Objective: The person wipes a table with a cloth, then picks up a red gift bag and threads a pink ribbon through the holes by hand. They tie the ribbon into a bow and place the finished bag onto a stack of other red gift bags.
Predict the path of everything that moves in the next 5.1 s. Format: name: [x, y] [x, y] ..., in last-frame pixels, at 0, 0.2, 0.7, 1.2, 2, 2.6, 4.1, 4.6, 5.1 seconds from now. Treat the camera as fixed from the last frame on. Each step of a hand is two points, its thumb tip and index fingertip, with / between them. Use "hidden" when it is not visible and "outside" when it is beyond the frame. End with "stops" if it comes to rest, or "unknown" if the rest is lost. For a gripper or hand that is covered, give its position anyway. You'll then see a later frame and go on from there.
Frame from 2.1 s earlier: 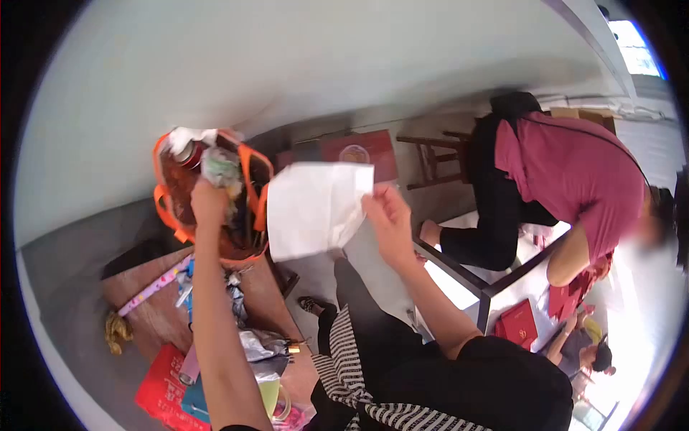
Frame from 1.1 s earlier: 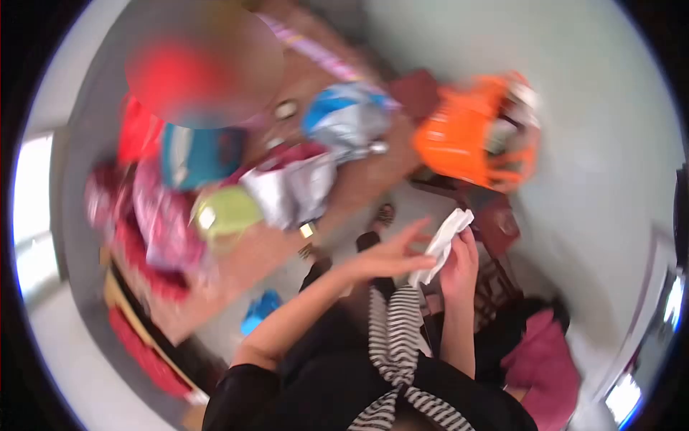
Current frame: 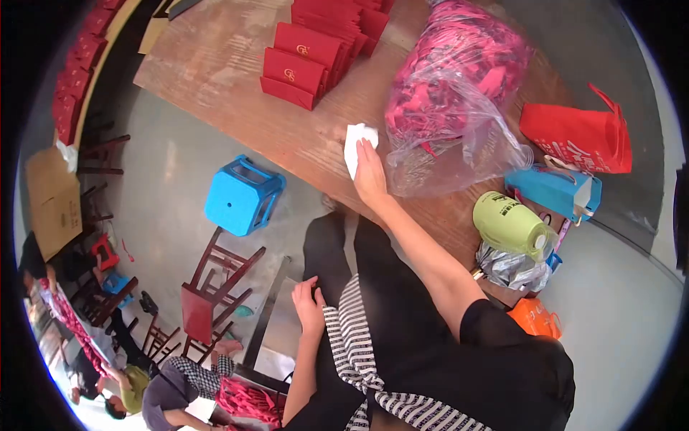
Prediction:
white tissue cloth: [360, 148] [358, 147] [347, 136] [340, 154] [336, 138] [341, 147] [309, 163] hidden hidden
left hand: [315, 289]/[313, 278] [294, 268]/[293, 257] [208, 74]/[202, 63] [213, 71]/[206, 61] [211, 71]/[205, 62] [210, 70]/[207, 60] [227, 85]/[225, 72] unknown
right hand: [360, 163]/[359, 140] [357, 170]/[354, 143] [331, 158]/[344, 134] [339, 165]/[344, 157] [333, 145]/[346, 138] [336, 157]/[344, 149] [306, 165]/[315, 151] unknown

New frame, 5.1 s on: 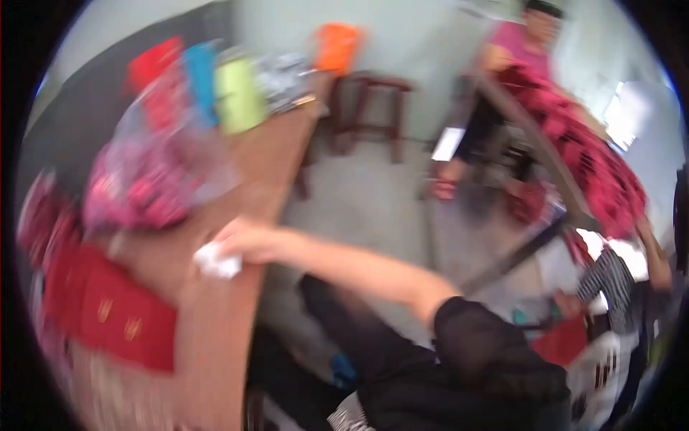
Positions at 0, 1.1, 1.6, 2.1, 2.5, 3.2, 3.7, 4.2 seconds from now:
white tissue cloth: hidden hidden [193, 283] [212, 253] [209, 230] [207, 226] [204, 240] [204, 248]

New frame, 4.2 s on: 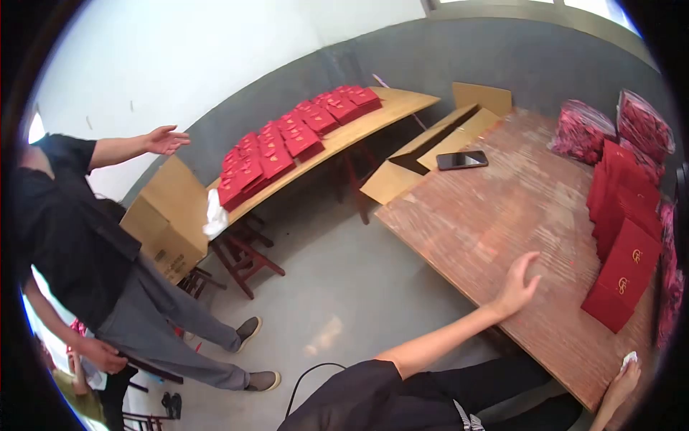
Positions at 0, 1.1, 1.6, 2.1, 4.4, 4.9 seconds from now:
left hand: [535, 278]/[535, 252] [467, 227]/[463, 211] [471, 228]/[465, 219] [470, 228]/[462, 220] unknown

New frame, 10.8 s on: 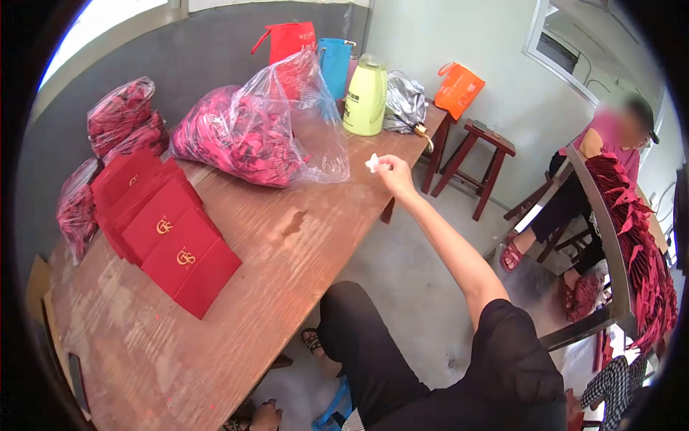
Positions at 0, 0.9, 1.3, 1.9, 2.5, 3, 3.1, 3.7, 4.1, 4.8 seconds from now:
red gift bag with gold logo: [193, 265] [193, 265] [197, 267] [222, 288] [225, 291] [229, 294] [229, 298] [225, 316] [219, 315] [234, 315]
pink ribbon: hidden hidden [310, 151] [259, 269] [275, 283] [283, 297] [281, 297] [242, 355] [247, 352] [230, 337]
left hand: [278, 409]/[272, 402] [296, 430]/[301, 416] [168, 265]/[151, 245] [199, 292]/[176, 272] [195, 292]/[177, 281] [189, 298]/[177, 287] [187, 300]/[176, 288] [186, 344]/[181, 337] [184, 336]/[180, 326] [192, 343]/[194, 333]
right hand: [372, 166]/[372, 163] [288, 164]/[292, 164] [315, 153]/[315, 155] [278, 260]/[248, 247] [285, 264]/[268, 252] [269, 279]/[266, 273] [257, 264]/[255, 260] [221, 320]/[205, 314] [218, 312]/[207, 302] [212, 338]/[211, 332]

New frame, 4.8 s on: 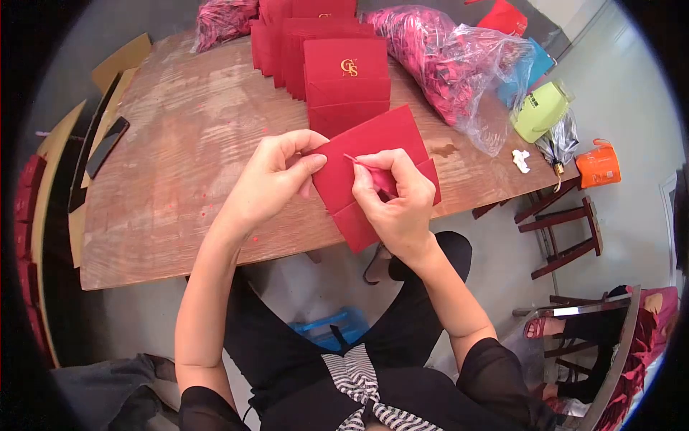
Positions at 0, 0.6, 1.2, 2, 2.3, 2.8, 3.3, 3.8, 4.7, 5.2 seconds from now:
red gift bag with gold logo: [374, 172] [374, 162] [376, 161] [384, 172] [369, 177] [386, 181] [393, 172] [393, 179] [319, 148] [339, 143]
pink ribbon: [380, 181] [378, 190] [384, 185] [354, 241] [361, 228] [363, 219] [360, 169] [349, 120] [314, 170] [356, 180]
left hand: [327, 161]/[334, 155] [338, 171]/[339, 154] [349, 171]/[351, 148] [351, 166]/[358, 145] [340, 164]/[349, 141] [351, 170]/[351, 155] [362, 181]/[363, 170] [355, 177]/[361, 163] [282, 146]/[282, 138] [310, 128]/[316, 116]
right hand: [358, 170]/[367, 164] [358, 174]/[368, 173] [363, 167]/[374, 170] [368, 167]/[383, 153] [371, 165]/[376, 148] [360, 158]/[363, 156] [355, 83]/[354, 96] [355, 22]/[345, 32] [363, 205]/[354, 204] [416, 216]/[419, 206]

